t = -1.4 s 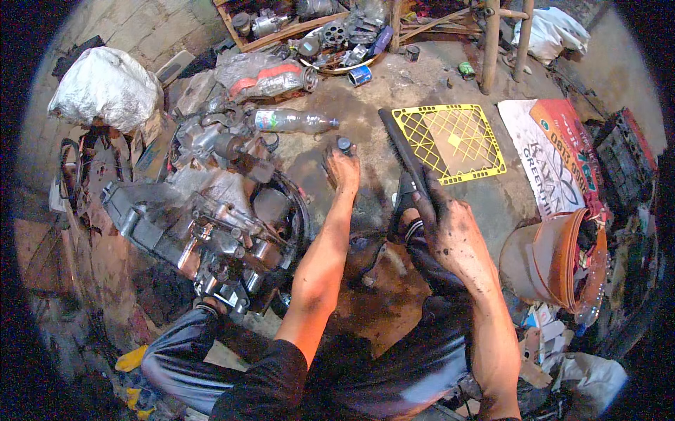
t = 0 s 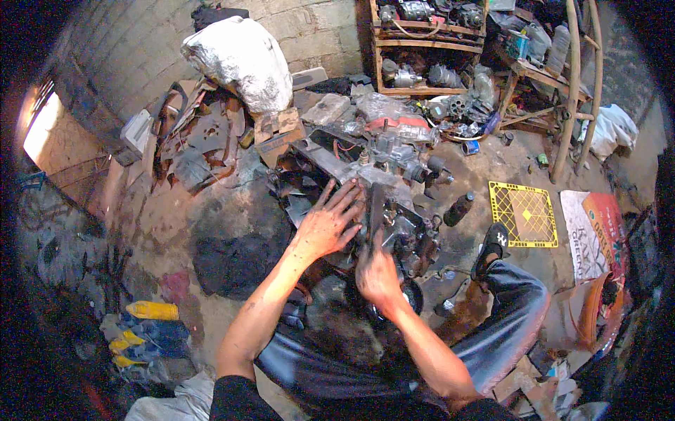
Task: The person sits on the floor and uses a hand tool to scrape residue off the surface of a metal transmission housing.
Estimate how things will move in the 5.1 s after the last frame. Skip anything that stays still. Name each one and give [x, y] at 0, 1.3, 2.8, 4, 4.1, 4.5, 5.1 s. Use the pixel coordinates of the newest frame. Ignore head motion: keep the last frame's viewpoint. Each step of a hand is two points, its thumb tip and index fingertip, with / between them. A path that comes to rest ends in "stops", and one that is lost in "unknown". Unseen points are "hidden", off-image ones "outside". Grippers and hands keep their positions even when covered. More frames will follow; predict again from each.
long black wire brush: [376, 223] [371, 226] [379, 195] [381, 195] [375, 200] [379, 236] [377, 223]
left hand: [357, 230]/[364, 205] [346, 227]/[343, 177] [350, 228]/[353, 175] [348, 221]/[352, 173] [345, 223]/[348, 175] [351, 225]/[350, 178] [351, 224]/[350, 179]
right hand: [368, 249]/[376, 223] [366, 247]/[373, 224] [362, 241]/[372, 211] [372, 232]/[376, 221] [365, 242]/[367, 235] [368, 265]/[376, 247] [371, 260]/[375, 232]

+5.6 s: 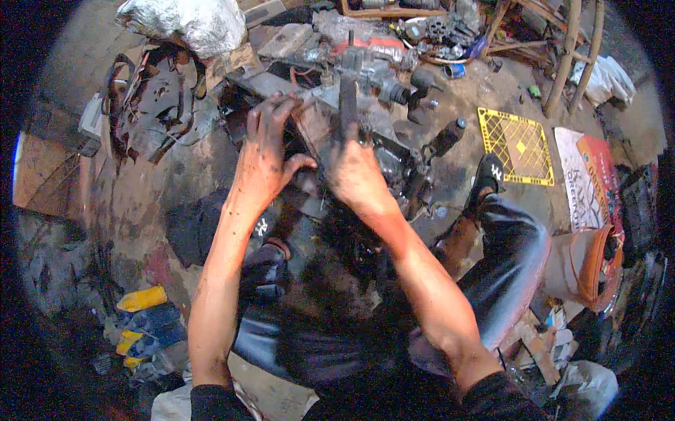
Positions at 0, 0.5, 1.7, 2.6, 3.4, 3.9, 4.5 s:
long black wire brush: [348, 118] [347, 166] [351, 166] [435, 135] [490, 92] [485, 97] [377, 149]
metal transmission housing: [325, 142] [331, 147] [330, 136] [341, 144] [350, 147] [351, 150] [327, 148]
left hand: [310, 160]/[293, 100] [308, 159]/[289, 97] [304, 168]/[285, 103] [324, 178]/[319, 133] [359, 166]/[343, 128] [359, 171]/[348, 132] [309, 138]/[280, 99]
right hand: [336, 181]/[344, 143] [335, 230]/[352, 178] [340, 227]/[358, 181] [451, 200]/[442, 169] [498, 128]/[488, 126] [491, 130]/[484, 120] [392, 186]/[390, 163]

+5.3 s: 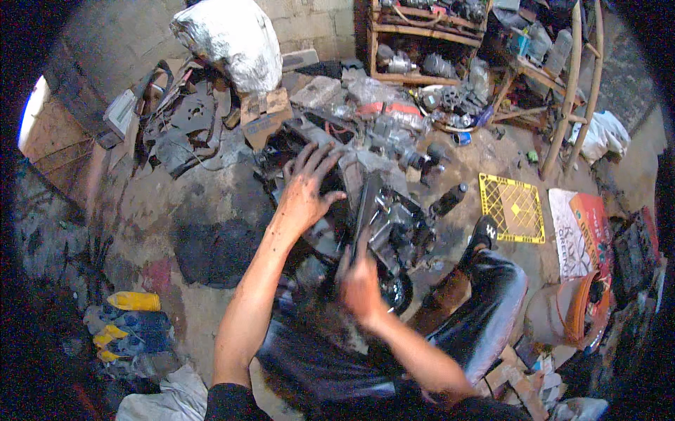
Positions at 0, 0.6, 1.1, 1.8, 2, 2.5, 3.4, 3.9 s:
long black wire brush: [365, 219] [371, 221] [378, 186] [377, 231] [367, 219] [376, 250] [380, 257] [384, 250]
right hand: [347, 252]/[361, 228] [357, 258]/[377, 227] [366, 224]/[377, 201] [367, 276]/[388, 241] [358, 269]/[363, 226] [372, 303]/[382, 266] [385, 296]/[390, 297] [394, 292]/[396, 287]

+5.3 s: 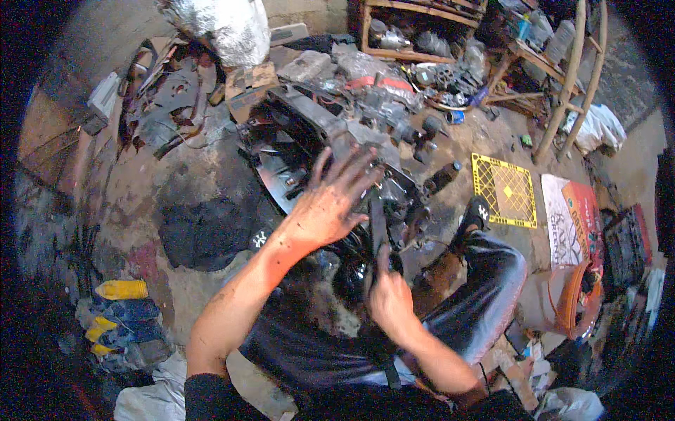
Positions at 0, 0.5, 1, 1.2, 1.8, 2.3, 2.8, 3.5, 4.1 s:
long black wire brush: [379, 234] [371, 248] [373, 224] [379, 245] [390, 259] [398, 269] [394, 261] [396, 266] [406, 285]
metal transmission housing: [332, 153] [334, 159] [345, 163] [347, 164] [339, 167] stops
left hand: [363, 221]/[380, 170] [350, 228]/[372, 185] [356, 225]/[370, 199] [360, 231]/[369, 205] [354, 238]/[364, 213] [356, 234]/[366, 212] [355, 238]/[368, 213] [353, 236]/[367, 216] [352, 228]/[364, 217]
right hand: [371, 294]/[372, 286] [374, 294]/[379, 250] [369, 283]/[373, 262] [378, 294]/[377, 284] [399, 317]/[401, 283] [416, 319]/[417, 314] [409, 307]/[405, 275] [408, 315]/[407, 302] [429, 333]/[423, 304]

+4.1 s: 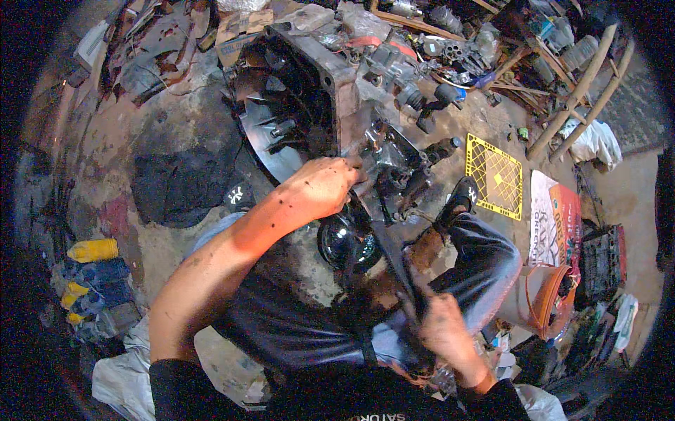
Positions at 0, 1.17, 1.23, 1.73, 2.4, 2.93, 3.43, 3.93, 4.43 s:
long black wire brush: [398, 263] [394, 253] [398, 260] [399, 260] [386, 234] [391, 249] [370, 217] [371, 183] [376, 210]
left hand: [345, 192]/[360, 180] [344, 207]/[355, 182] [344, 209]/[356, 183] [339, 207]/[356, 183] [343, 206]/[356, 187] [338, 211]/[362, 182] [321, 203]/[324, 182] [325, 218]/[332, 206] [338, 189]/[333, 178]
right hand: [417, 318]/[413, 286] [403, 293]/[406, 262] [406, 300]/[409, 269] [412, 309]/[414, 278] [392, 280]/[397, 248] [401, 306]/[406, 264] [384, 274]/[393, 231] [363, 251]/[380, 201] [368, 251]/[383, 207]

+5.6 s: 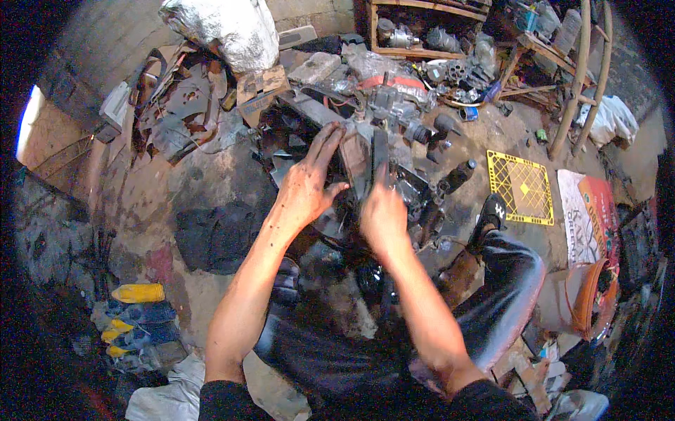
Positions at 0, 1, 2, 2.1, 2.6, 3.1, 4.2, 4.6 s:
long black wire brush: [380, 166] [374, 190] [379, 169] [383, 153] [377, 178] [378, 165] [350, 189] [363, 200]
metal transmission housing: [353, 168] [354, 170] [358, 169] [355, 165] [356, 167] [358, 165] [369, 183] [360, 176]
left hand: [346, 188]/[341, 129] [347, 172]/[342, 131] [340, 172]/[338, 132] [341, 174]/[338, 133] [337, 172]/[337, 132] [342, 173]/[340, 134] [333, 172]/[330, 134] [330, 174]/[325, 135]
right hand: [372, 212]/[388, 174] [360, 234]/[375, 206] [357, 203]/[362, 199] [361, 194]/[370, 184] [359, 208]/[366, 204] [359, 209]/[370, 187] [326, 230]/[349, 196] [344, 238]/[374, 203]

